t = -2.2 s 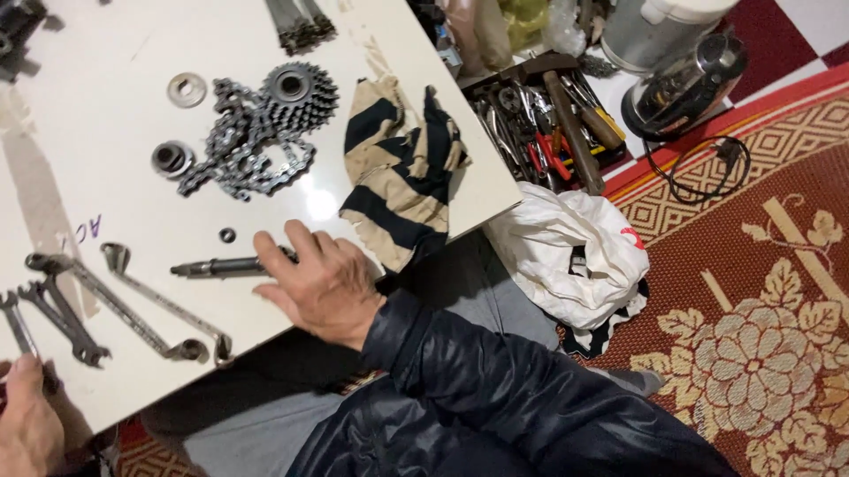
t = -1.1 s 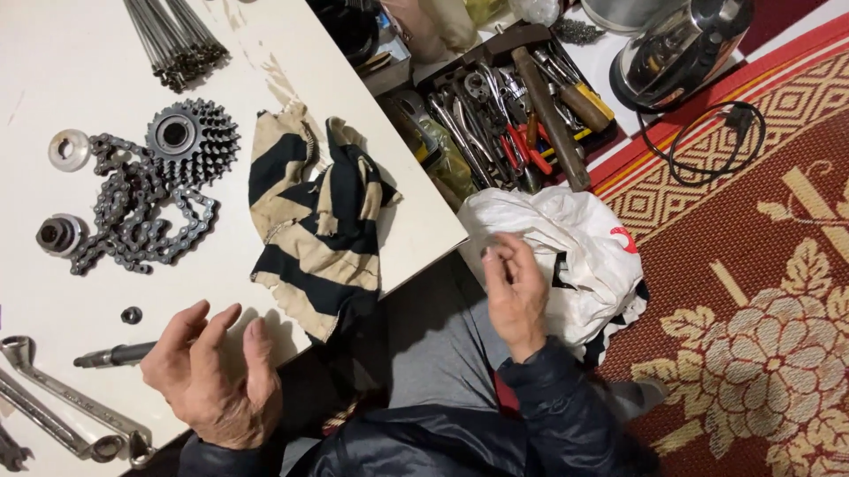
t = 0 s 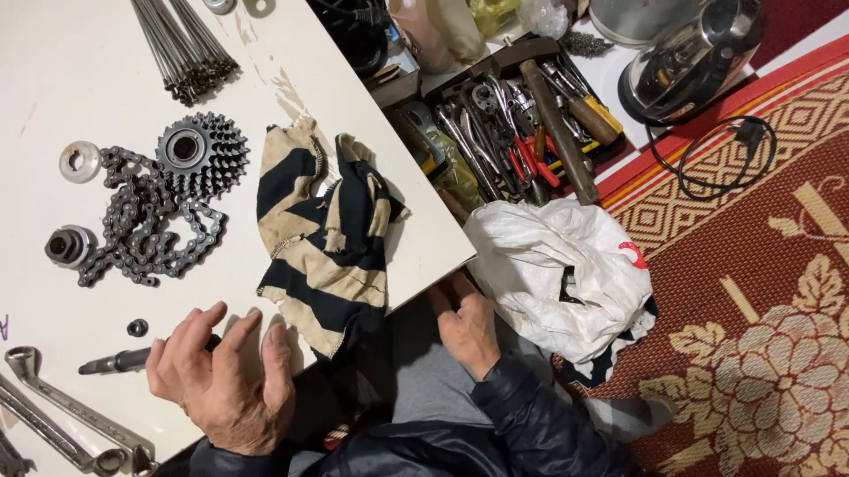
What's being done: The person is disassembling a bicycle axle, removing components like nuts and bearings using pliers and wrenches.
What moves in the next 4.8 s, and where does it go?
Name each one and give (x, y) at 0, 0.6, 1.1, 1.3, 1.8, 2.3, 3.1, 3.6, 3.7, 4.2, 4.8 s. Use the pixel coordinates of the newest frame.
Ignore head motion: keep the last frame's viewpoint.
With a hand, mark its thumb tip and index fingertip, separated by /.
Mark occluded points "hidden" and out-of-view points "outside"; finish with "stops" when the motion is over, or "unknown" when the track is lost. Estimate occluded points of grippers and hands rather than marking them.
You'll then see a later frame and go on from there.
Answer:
left hand: (279, 329)/(259, 318) (273, 321)/(255, 315) (267, 313)/(250, 313) (263, 311)/(249, 313) (260, 301)/(247, 304) (232, 323)/(221, 317) (234, 347)/(221, 335) outside outside outside outside
right hand: (447, 307)/(442, 285) (425, 316)/(425, 301) (404, 349)/(410, 328) (404, 357)/(407, 335) (387, 378)/(388, 355) (336, 391)/(330, 362) (281, 380)/(278, 351) (125, 423)/(102, 392) (106, 421)/(76, 384) (120, 386)/(89, 348) (114, 391)/(79, 362)

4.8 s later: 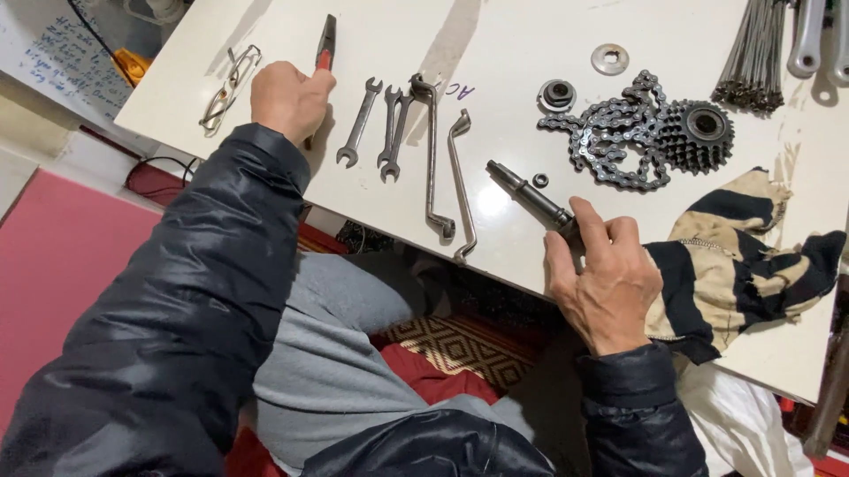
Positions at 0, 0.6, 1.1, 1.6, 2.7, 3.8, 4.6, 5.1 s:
dark metal bicycle axle: (536, 203) (545, 212) (573, 197) (583, 195) (587, 194) (496, 80) (518, 78) (523, 72)
red-handled pliers: (324, 60) (320, 54) (475, 140) (507, 186) (496, 192) (406, 141) (420, 151) (416, 135)
silver offset ring wrench: (460, 186) (460, 186) (460, 186) (460, 186) (460, 186) (468, 177) (577, 199) (597, 205)
dark metal bearing cup: (568, 228) (589, 234) (606, 238) (617, 239) (626, 236) (546, 76) (527, 70) (537, 70)
left hand: (320, 76)/(308, 99) (314, 81)/(320, 74) (442, 195)/(442, 173) (474, 241)/(468, 227) (463, 249)/(477, 236) (402, 204)/(412, 176) (413, 209)/(416, 183) (415, 208)/(420, 187)
right hand: (555, 233)/(576, 200) (563, 233)/(583, 235) (578, 226)/(599, 229) (589, 222)/(604, 227) (594, 219)/(615, 215) (466, 195)/(479, 174) (626, 122)/(629, 72) (648, 121)/(633, 77)

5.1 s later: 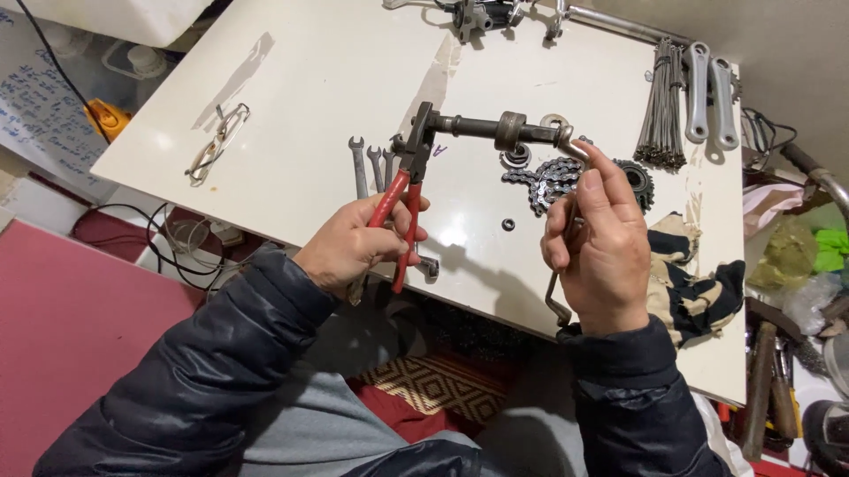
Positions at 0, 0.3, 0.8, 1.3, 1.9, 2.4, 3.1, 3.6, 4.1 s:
dark metal bicycle axle: (491, 129) (487, 137) (499, 149) (464, 132) (475, 155) (508, 185) (488, 165) (454, 147) (458, 145)
red-handled pliers: (406, 180) (409, 188) (417, 198) (394, 164) (414, 165) (447, 189) (420, 175) (388, 172) (390, 174)
silver offset ring wrench: (561, 238) (562, 239) (578, 172) (540, 252) (523, 248) (597, 283) stops
dark metal bearing cup: (509, 131) (504, 140) (516, 150) (491, 144) (490, 182) (519, 215) (507, 204) (492, 201) (487, 199)
left hand: (405, 243)/(408, 225) (407, 243)/(410, 226) (406, 246)/(410, 232) (389, 229)/(403, 211) (390, 215)/(395, 212) (428, 226)/(424, 222) (395, 229)/(408, 232) (380, 236)/(397, 222) (383, 236)/(399, 219)
right hand: (596, 173)/(582, 139) (588, 180)/(578, 147) (607, 183)/(596, 150) (520, 242)/(515, 233) (509, 247)/(514, 235) (496, 218)/(513, 199) (488, 211)/(507, 193) (474, 205)/(492, 184) (511, 255)/(529, 230)

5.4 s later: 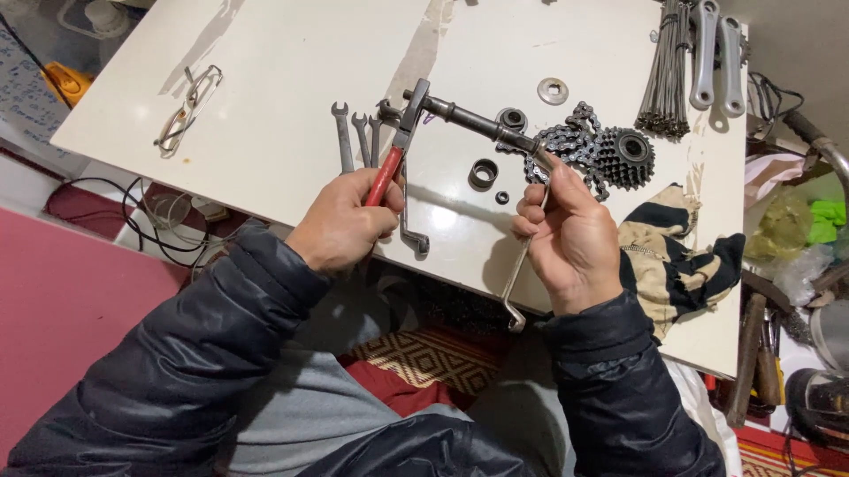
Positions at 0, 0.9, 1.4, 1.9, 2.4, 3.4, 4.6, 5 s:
dark metal bicycle axle: (475, 123) (478, 111) (486, 112) (496, 107) (506, 159) (495, 124) (522, 147) (498, 125)
red-handled pliers: (395, 154) (392, 155) (397, 149) (402, 149) (408, 189) (404, 159) (410, 185) (402, 167)
silver offset ring wrench: (527, 241) (566, 176) (556, 251) (565, 254) (591, 185) (567, 268) (629, 177) (572, 265)
left hand: (391, 226)/(405, 209) (389, 220)/(398, 204) (389, 223)/(406, 211) (385, 221)/(403, 214) (380, 241)/(389, 231) (387, 230)/(405, 219) (388, 246)/(391, 240) (392, 234)/(400, 228)
right hand: (566, 165)/(548, 152) (584, 178)/(576, 156) (585, 161)/(567, 150) (599, 159)/(577, 146) (589, 206)/(586, 170) (593, 182)/(580, 172) (628, 201)/(628, 155) (605, 180)/(587, 153)

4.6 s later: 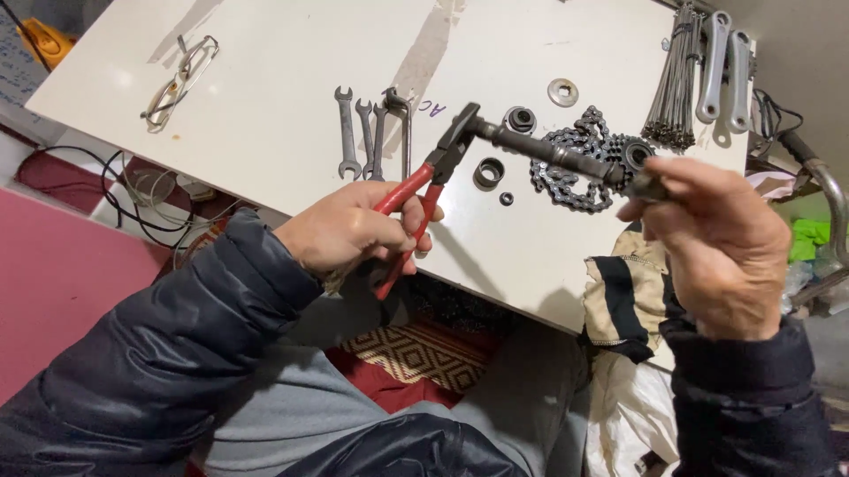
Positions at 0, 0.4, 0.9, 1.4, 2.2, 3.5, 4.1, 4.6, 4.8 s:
dark metal bicycle axle: (547, 151) (522, 127) (520, 127) (524, 160) (522, 121) (550, 149) (525, 132) (535, 130) (534, 135)
red-handled pliers: (427, 180) (418, 161) (422, 156) (421, 188) (421, 155) (432, 192) (423, 162) (427, 170) (427, 173)
silver offset ring wrench: (650, 189) (584, 273) (576, 279) (605, 199) (591, 278) (668, 179) (592, 289) stops
left hand: (400, 242)/(404, 236) (403, 229)/(412, 224) (398, 228)/(427, 193) (393, 242)/(405, 230) (400, 226)/(428, 197) (411, 247)/(422, 242) (414, 235)/(427, 222) (413, 233)/(429, 225) (414, 239)/(427, 230)
right hand: (651, 214)/(658, 168) (629, 191)/(612, 162) (610, 190)/(603, 177) (610, 199)/(599, 175) (629, 185)/(611, 178) (660, 197)/(670, 158) (625, 185)/(607, 185) (640, 185)/(617, 192) (636, 188)/(621, 179)

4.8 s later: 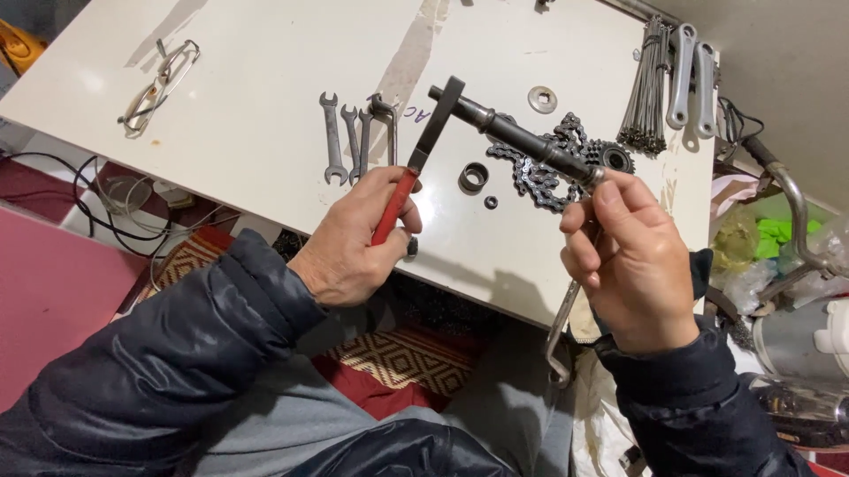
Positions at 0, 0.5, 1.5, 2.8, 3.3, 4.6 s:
dark metal bicycle axle: (515, 135) (523, 185) (510, 141) (522, 192) (529, 160) (518, 185)
red-handled pliers: (410, 174) (424, 204) (409, 169) (422, 213) (421, 189) (420, 208)
silver offset ring wrench: (574, 285) (655, 221) (573, 302) (590, 219) (637, 208) (646, 201)
left hand: (398, 239)/(411, 230) (396, 263)/(411, 257) (394, 238)/(409, 231) (395, 264)/(410, 256) (402, 256)/(416, 249) (397, 261)/(409, 253)
right hand: (613, 186)/(598, 178) (591, 223)/(595, 198) (608, 192)/(600, 211) (597, 224)/(584, 200) (626, 224)/(644, 184) (598, 223)/(593, 195)

